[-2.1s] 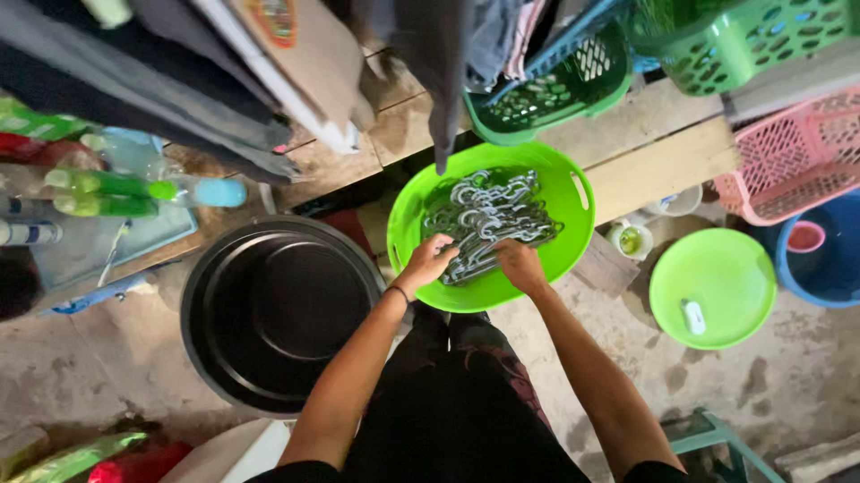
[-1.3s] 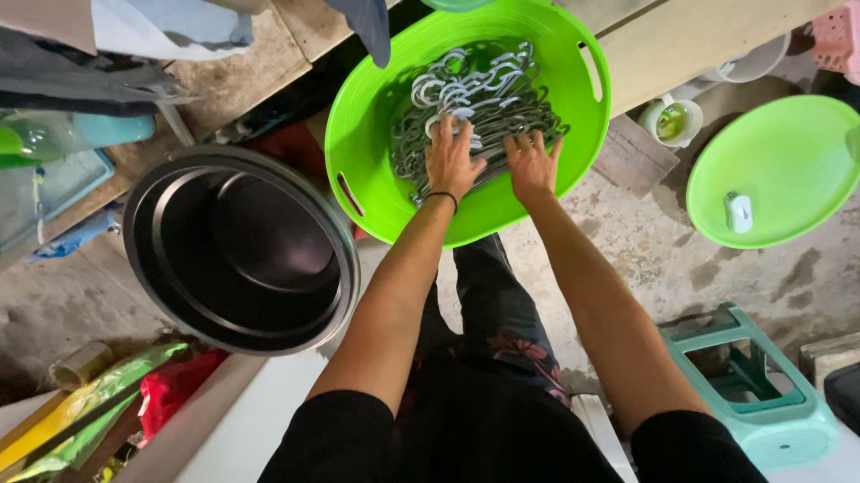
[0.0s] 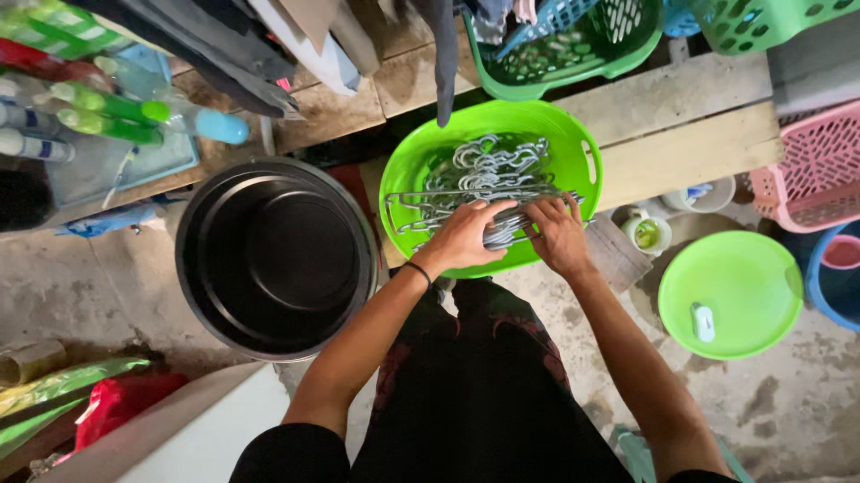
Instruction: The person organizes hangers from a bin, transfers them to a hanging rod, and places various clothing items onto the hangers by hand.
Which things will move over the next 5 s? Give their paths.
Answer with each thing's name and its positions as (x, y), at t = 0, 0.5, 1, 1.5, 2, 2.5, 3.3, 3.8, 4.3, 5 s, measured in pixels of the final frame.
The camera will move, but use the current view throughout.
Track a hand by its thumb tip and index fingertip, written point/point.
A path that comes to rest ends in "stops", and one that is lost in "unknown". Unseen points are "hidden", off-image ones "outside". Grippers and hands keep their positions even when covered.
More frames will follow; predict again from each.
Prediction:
lime green oval plastic basket: (490, 188) (490, 188) (490, 188) (490, 188) (490, 188) (490, 188) (509, 179) (493, 176) (481, 188) (263, 188)
bunch of grey hangers: (486, 217) (485, 215) (414, 235) (304, 240) (255, 239) (446, 197) (486, 205) (473, 200) (455, 214) (249, 227)
left hand: (504, 254)/(516, 199) (486, 237)/(483, 190) (419, 229)/(410, 207) (294, 233)/(291, 201) (262, 234)/(249, 218) (414, 188)/(405, 179) (463, 231)/(455, 213) (402, 228)/(387, 212) (362, 239)/(352, 222) (172, 275)/(164, 262)
right hand: (529, 227)/(524, 207) (505, 192)/(497, 157) (444, 224)/(455, 202) (342, 224)/(337, 222) (404, 205)/(401, 210) (547, 219)/(538, 220) (596, 212)/(619, 210) (590, 193)/(605, 168) (599, 229)/(619, 211) (400, 206)/(410, 176)

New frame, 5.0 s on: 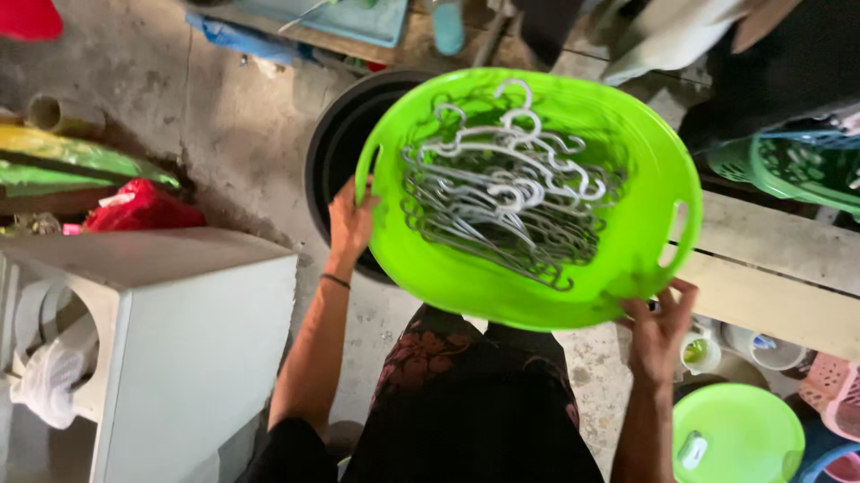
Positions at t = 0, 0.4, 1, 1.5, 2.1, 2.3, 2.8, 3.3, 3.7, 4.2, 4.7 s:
lime green oval plastic basket: (528, 199) (379, 141) (382, 149) (398, 158) (416, 163) (428, 173) (530, 214) (612, 232) (635, 243) stops
large black round basin: (363, 168) (363, 168) (363, 168) (363, 168) (406, 124) (424, 140) (531, 185) (613, 213) (631, 224) stops
bunch of grey hangers: (494, 221) (373, 168) (383, 174) (400, 175) (413, 181) (427, 192) (517, 227) (584, 239) (608, 253) (596, 260) (593, 262)
left hand: (374, 198)/(372, 182) (276, 155)/(271, 140) (307, 173)/(303, 160) (332, 176)/(313, 152) (336, 190)/(328, 165) (346, 209)/(336, 184) (430, 235)/(430, 224) (495, 233)/(487, 221) (550, 229)/(551, 206) (593, 260)/(598, 233) (589, 280)/(590, 243)
right hand: (633, 295)/(663, 280) (484, 219)/(505, 197) (470, 212)/(489, 194) (481, 206)/(520, 193) (498, 210)/(519, 189) (510, 214)/(532, 189) (607, 266)/(626, 243) (673, 291)/(685, 274) (708, 295)/(731, 289) (600, 294)/(626, 264) (595, 290)/(609, 275)

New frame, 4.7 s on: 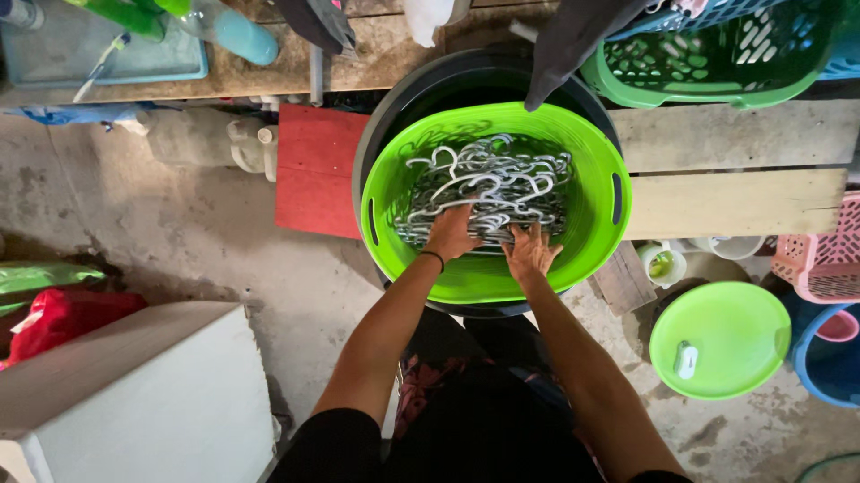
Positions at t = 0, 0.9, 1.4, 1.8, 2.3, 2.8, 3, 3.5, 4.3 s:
bunch of grey hangers: (484, 221) (488, 273) (303, 205) (86, 274) outside outside outside outside hidden
left hand: (481, 244)/(474, 201) (462, 255)/(457, 200) (314, 232)/(320, 202) (85, 276)/(120, 250) outside outside outside outside unknown
right hand: (501, 249)/(512, 227) (487, 292)/(491, 278) (302, 282)/(315, 233) (117, 294)/(126, 263) outside outside outside unknown

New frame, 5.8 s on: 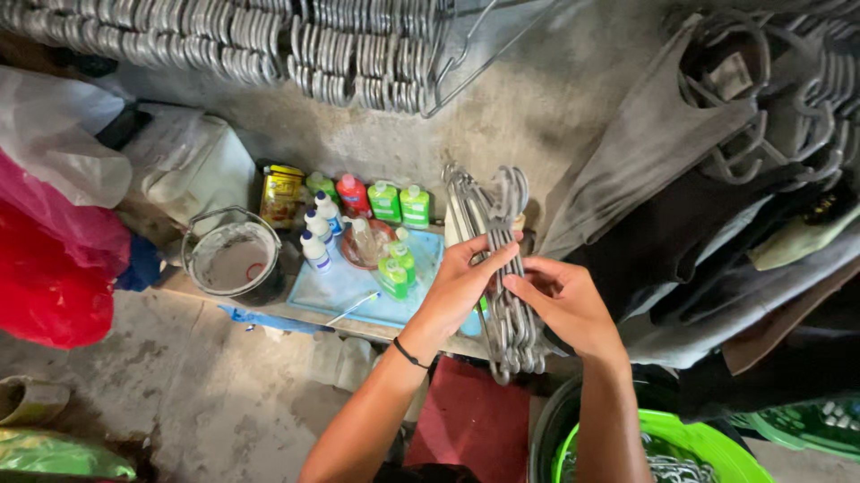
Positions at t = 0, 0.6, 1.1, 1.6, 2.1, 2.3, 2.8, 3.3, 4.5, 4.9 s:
bunch of grey hangers: (500, 271) (496, 267) (448, 291) (456, 288) (470, 289) (488, 281) (559, 276) (667, 125) (633, 45) (655, 40)
single grey hanger: (477, 47) (477, 47) (477, 47) (477, 47) (477, 47) (477, 47) (477, 47) (543, 27) (523, 32) (523, 32)
small bunch of grey hangers: hidden (552, 242) (581, 107) (535, 71) (539, 76) (539, 76) (539, 76) (603, 33) (530, 20) (535, 19)
left hand: (510, 250)/(519, 238) (517, 222)/(524, 228) (473, 265)/(475, 263) (484, 270)/(483, 263) (485, 260)/(501, 257) (499, 253)/(520, 249) (572, 248)/(575, 269) (584, 71)/outside (551, 34)/(524, 20) (648, 24)/(637, 8)
right hand: (508, 283)/(505, 261) (545, 238)/(537, 234) (574, 76)/(572, 90) (538, 40)/(531, 62) (604, 59)/(585, 71) (553, 186)/(554, 222) (558, 277)/(549, 267) (668, 102)/(651, 111) outside/(633, 18) outside/(634, 21)

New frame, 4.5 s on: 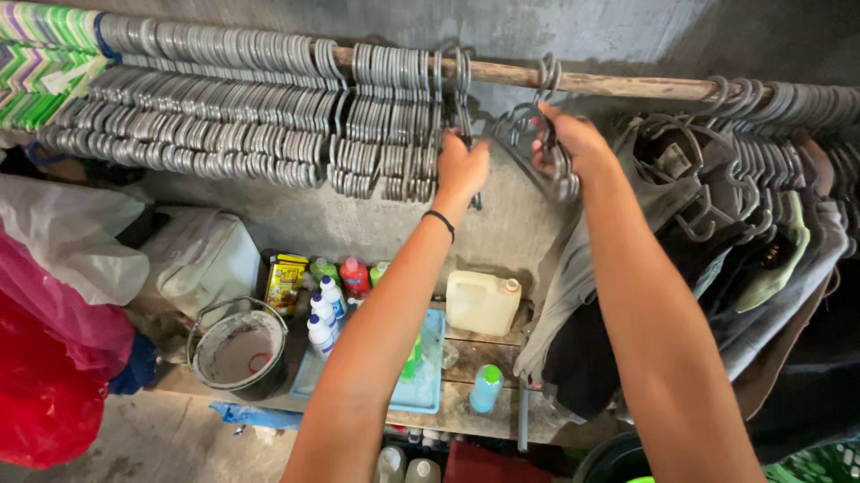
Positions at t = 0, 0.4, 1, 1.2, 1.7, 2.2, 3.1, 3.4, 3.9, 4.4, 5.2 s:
bunch of grey hangers: (540, 141) (553, 136) (555, 139) (554, 139) (556, 143) (561, 152) (408, 129) (412, 136) hidden hidden hidden
left hand: (481, 136)/(461, 128) (541, 124)/(532, 116) (551, 139)/(546, 117) (540, 140)/(539, 115) (518, 139)/(517, 117) (502, 149)/(498, 146) (390, 205)/(349, 152) (380, 218)/(344, 158) (466, 289)/(468, 263) outside outside
right hand: (544, 103)/(537, 124) (538, 110)/(539, 126) (556, 108)/(549, 115) (553, 109)/(547, 122) (551, 112)/(545, 127) (562, 87)/(594, 61) (417, 58)/(413, 68) (404, 64)/(419, 65) (466, 257)/(465, 234) outside outside

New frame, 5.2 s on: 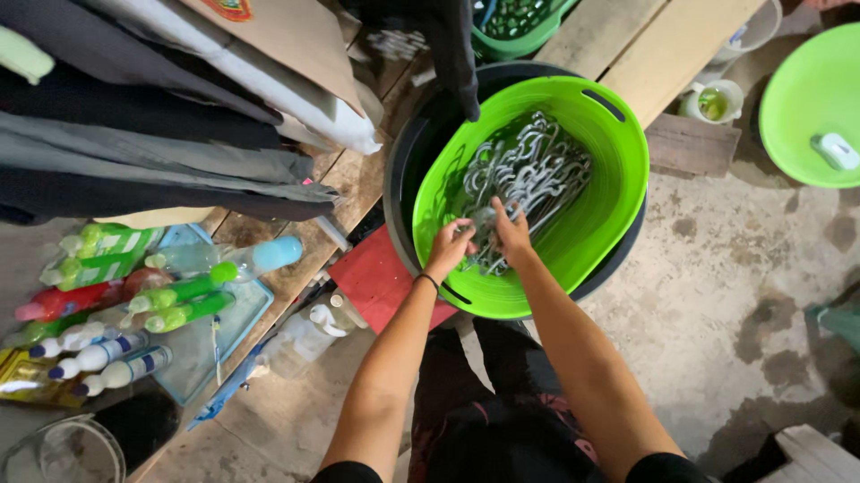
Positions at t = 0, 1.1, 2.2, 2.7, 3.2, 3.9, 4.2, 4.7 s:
thin bunch of grey hangers: (484, 231) (397, 296) (401, 281) (401, 278) (397, 276) (365, 264) (377, 295) outside
thick bunch of grey hangers: (540, 188) (540, 188) (520, 190) (521, 190) (528, 222) (564, 261) (553, 342) (402, 400)
left hand: (473, 230)/(470, 222) (380, 284)/(388, 274) (411, 302)/(409, 286) (413, 284)/(413, 272) (406, 277)/(411, 267) (380, 288)/(390, 270) (381, 310)/(398, 293) outside/(365, 450)
right hand: (494, 204)/(501, 205) (526, 293)/(509, 286) (484, 219)/(500, 204) (482, 200)/(494, 210) (525, 225)/(525, 225) (593, 350)/(602, 329) (570, 447)/(539, 393) (426, 473)/(381, 431)

